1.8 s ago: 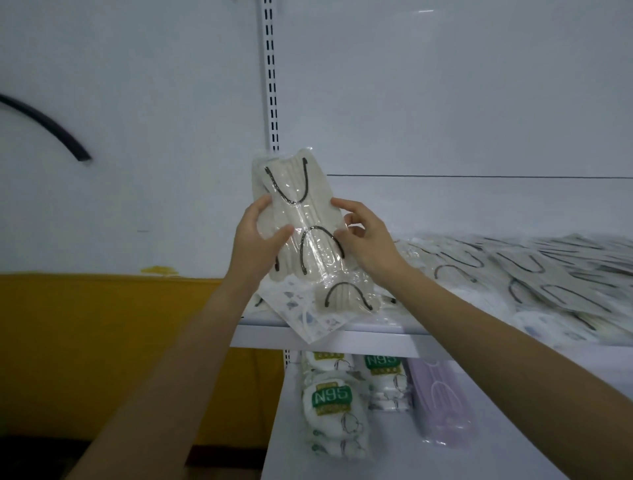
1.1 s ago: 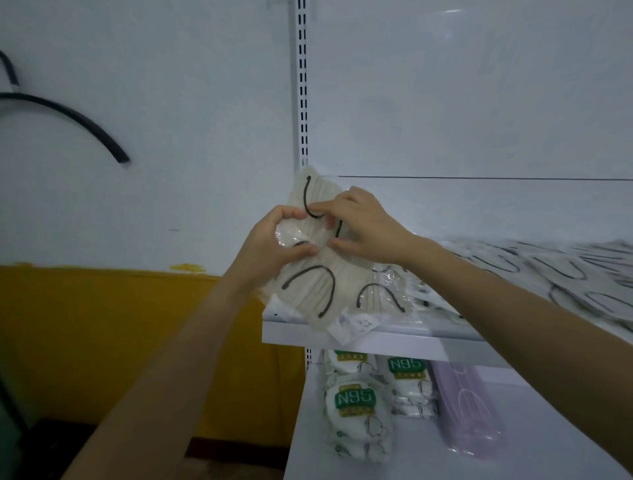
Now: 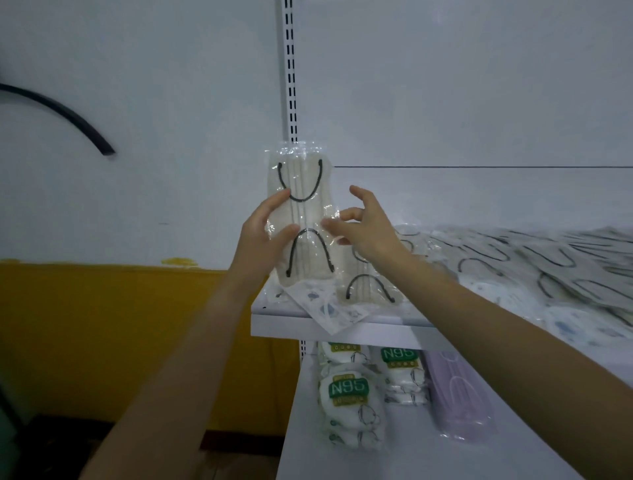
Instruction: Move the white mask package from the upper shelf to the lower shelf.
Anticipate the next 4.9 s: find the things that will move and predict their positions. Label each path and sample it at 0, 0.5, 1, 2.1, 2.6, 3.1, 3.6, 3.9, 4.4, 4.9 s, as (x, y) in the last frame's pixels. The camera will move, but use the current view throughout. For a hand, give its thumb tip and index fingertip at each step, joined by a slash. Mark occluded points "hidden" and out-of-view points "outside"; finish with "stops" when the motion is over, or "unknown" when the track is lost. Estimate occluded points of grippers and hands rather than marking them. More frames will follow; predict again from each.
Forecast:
stack of white mask packages with black ear loops: (302, 216) (281, 224) (250, 241) (283, 206) (244, 211) (249, 220) (251, 210) (258, 196) (289, 185) (321, 206)
white mask package with black ear loops: (366, 274) (366, 274) (332, 296) (325, 199) (257, 202) (262, 210) (264, 200) (271, 186) hidden hidden
white mask package with black ear loops: hidden hidden hidden hidden (316, 243) (322, 246) (325, 223) (328, 166) (301, 190) (329, 209)
left hand: (297, 222)/(291, 189) (278, 233)/(278, 205) (243, 245)/(245, 220) (277, 191)/(285, 187) (242, 212)/(216, 175) (246, 222)/(231, 192) (247, 212)/(232, 182) (250, 195)/(239, 165) (285, 186)/(266, 153) (315, 206)/(298, 174)
right hand: (325, 218)/(351, 187) (357, 276)/(374, 229) (327, 297)/(332, 241) (341, 189)/(339, 166) (318, 238)/(334, 217) (327, 257)/(335, 225) (347, 215)/(336, 195) (352, 171)/(350, 142) (380, 201)/(379, 179) (424, 238)/(419, 222)

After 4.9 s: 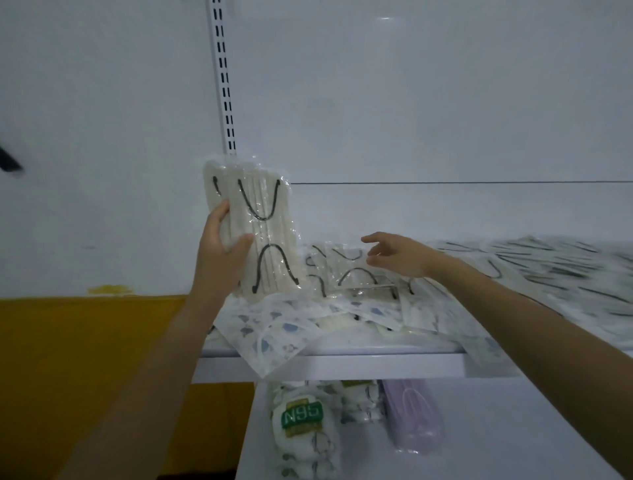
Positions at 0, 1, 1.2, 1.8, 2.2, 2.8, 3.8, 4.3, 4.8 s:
stack of white mask packages with black ear loops: (255, 230) (277, 209) (309, 199) (357, 223) (358, 224) (351, 223) (335, 167) outside outside
white mask package with black ear loops: (265, 233) (285, 209) (314, 200) hidden hidden hidden hidden hidden hidden
white mask package with black ear loops: (352, 265) (363, 232) (383, 202) (395, 227) (374, 229) (368, 219) (372, 167) hidden hidden
left hand: (249, 230)/(229, 197) (270, 207)/(248, 170) (302, 196)/(292, 176) (358, 241)/(352, 202) (358, 233)/(347, 200) (348, 229)/(336, 196) (331, 194)/(311, 164) outside outside
right hand: (365, 258)/(361, 240) (367, 234)/(369, 199) (387, 210)/(403, 182) (372, 231)/(364, 189) (373, 231)/(369, 193) (374, 220)/(394, 194) (384, 215)/(408, 171) outside outside

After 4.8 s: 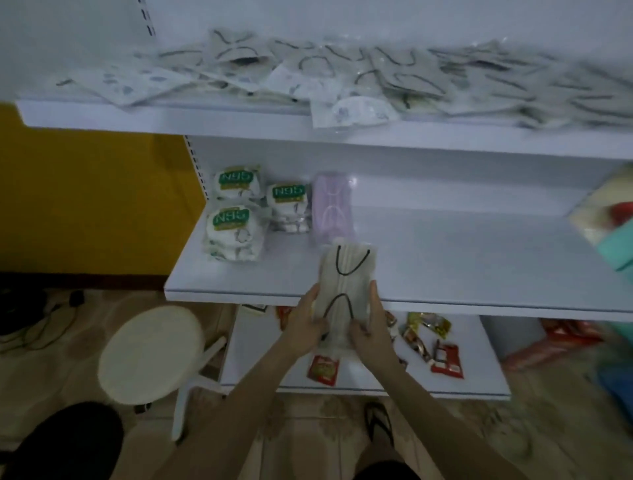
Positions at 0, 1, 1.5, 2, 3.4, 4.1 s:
stack of white mask packages with black ear loops: (345, 292) (373, 227) stops
stack of white mask packages with black ear loops: hidden hidden hidden hidden (417, 66) (403, 63)
left hand: (326, 317)/(331, 286) (372, 276)/(376, 260) (384, 259)/(377, 259) (393, 258)/(383, 263) (391, 61)/(375, 50) (382, 57)/(371, 24)
right hand: (354, 316)/(370, 279) (386, 234)/(397, 222) (393, 225)/(391, 223) (402, 223)/(395, 224) (464, 65)/(451, 44) (430, 51)/(434, 10)

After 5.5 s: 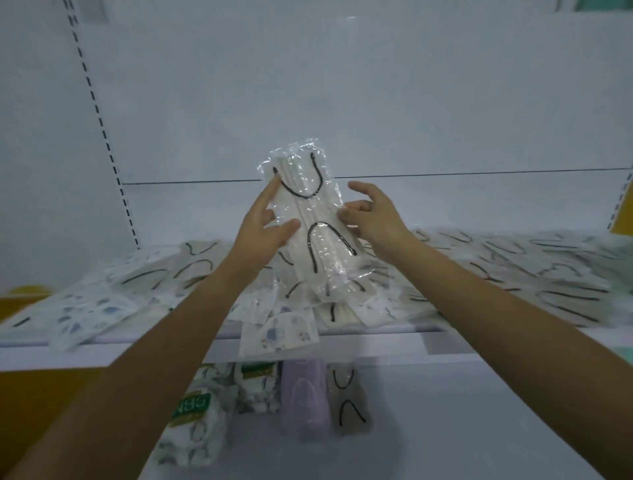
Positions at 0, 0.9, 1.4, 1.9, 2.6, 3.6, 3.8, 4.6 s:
stack of white mask packages with black ear loops: (313, 213) (250, 249) (259, 224) (257, 231) (197, 232) (162, 208) (210, 210) (206, 211)
white mask package with black ear loops: hidden (333, 243) (325, 219) (297, 226) (208, 228) (165, 208) (211, 209) (207, 211)
left hand: (301, 216)/(283, 170) (235, 251)/(224, 224) (251, 244)/(239, 196) (256, 211)/(254, 184) (180, 230)/(174, 193) (151, 210)/(150, 187) (198, 210)/(199, 191) (195, 211)/(193, 192)
right hand: (338, 212)/(346, 187) (350, 247)/(341, 221) (343, 228)/(337, 203) (303, 225)/(290, 198) (231, 196)/(250, 136) (275, 242)/(281, 220) (290, 262)/(307, 234) (277, 270)/(255, 253)

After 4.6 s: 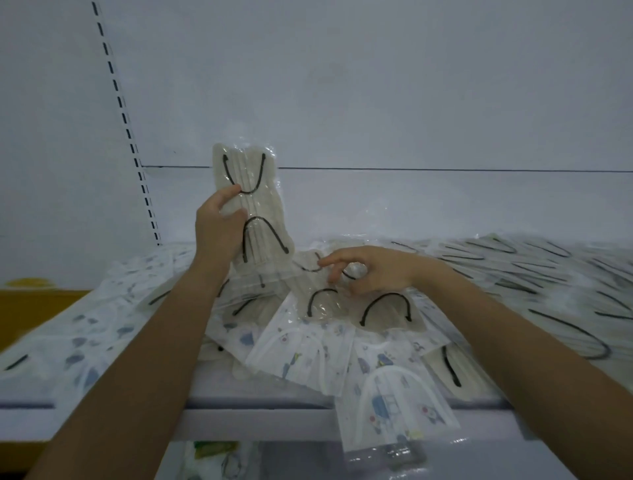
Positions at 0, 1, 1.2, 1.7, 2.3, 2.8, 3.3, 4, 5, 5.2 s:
stack of white mask packages with black ear loops: (253, 208) (268, 201) (278, 205) (270, 145) (207, 191) (149, 206) (187, 198) (98, 206) (171, 205) (184, 206)
white mask package with black ear loops: (255, 208) (270, 201) (280, 205) hidden hidden hidden hidden hidden hidden hidden
white mask package with black ear loops: (376, 292) (349, 211) (330, 185) (276, 144) (207, 192) (146, 208) (180, 197) hidden hidden hidden
white mask package with black ear loops: (318, 284) (318, 284) (318, 284) (318, 284) (318, 284) (311, 293) (271, 213) (89, 208) (163, 209) (177, 210)
white mask package with black ear loops: hidden hidden hidden (232, 276) (232, 276) (232, 276) (232, 276) (227, 273) (271, 296) (286, 293)
left hand: (240, 209)/(238, 182) (248, 184)/(255, 175) (272, 191)/(272, 182) (260, 163)/(255, 122) (194, 204)/(190, 172) (135, 220)/(130, 187) (175, 196)/(172, 179) (89, 216)/(74, 185) (160, 214)/(152, 183) (173, 213)/(165, 182)
right hand: (345, 289)/(316, 265) (382, 197)/(378, 177) (369, 183)/(365, 161) (323, 251)/(349, 227) (329, 262)/(313, 232) (293, 285)/(266, 260) (303, 197)/(305, 165) (251, 274)/(265, 248) (330, 297)/(296, 275) (337, 274)/(359, 253)

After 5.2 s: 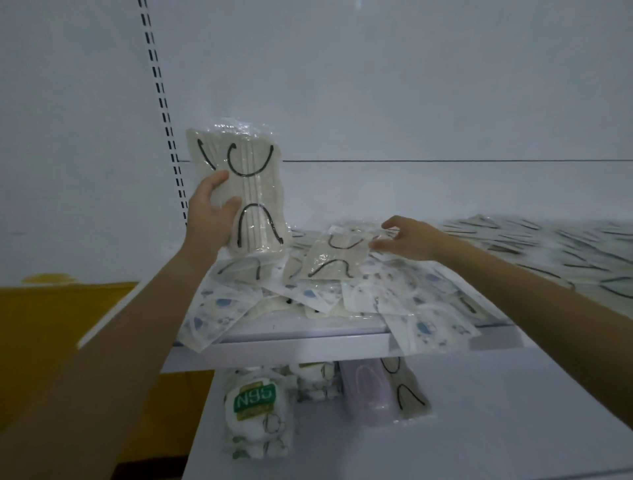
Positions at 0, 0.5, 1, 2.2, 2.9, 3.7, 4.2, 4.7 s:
stack of white mask packages with black ear loops: (242, 191) (246, 198) (219, 199) (144, 205) (131, 217) (375, 223) (445, 218) (436, 182)
white mask package with black ear loops: (336, 256) (354, 257) (261, 197) (146, 207) (121, 221) hidden hidden hidden
white mask package with black ear loops: (247, 267) hidden hidden (238, 267) (245, 213) (406, 229) (487, 222) (462, 182)
left hand: (236, 196)/(226, 171) (238, 203)/(230, 177) (210, 183)/(210, 169) (128, 212)/(109, 180) (111, 232)/(116, 199) (368, 236)/(351, 200) (442, 227)/(425, 191) (430, 187)/(419, 161)
right hand: (369, 244)/(381, 228) (365, 252)/(356, 224) (299, 193)/(293, 169) (252, 274)/(249, 242) (279, 214)/(262, 187) (490, 247)/(478, 230) (561, 244)/(547, 231) (516, 233)/(500, 218)

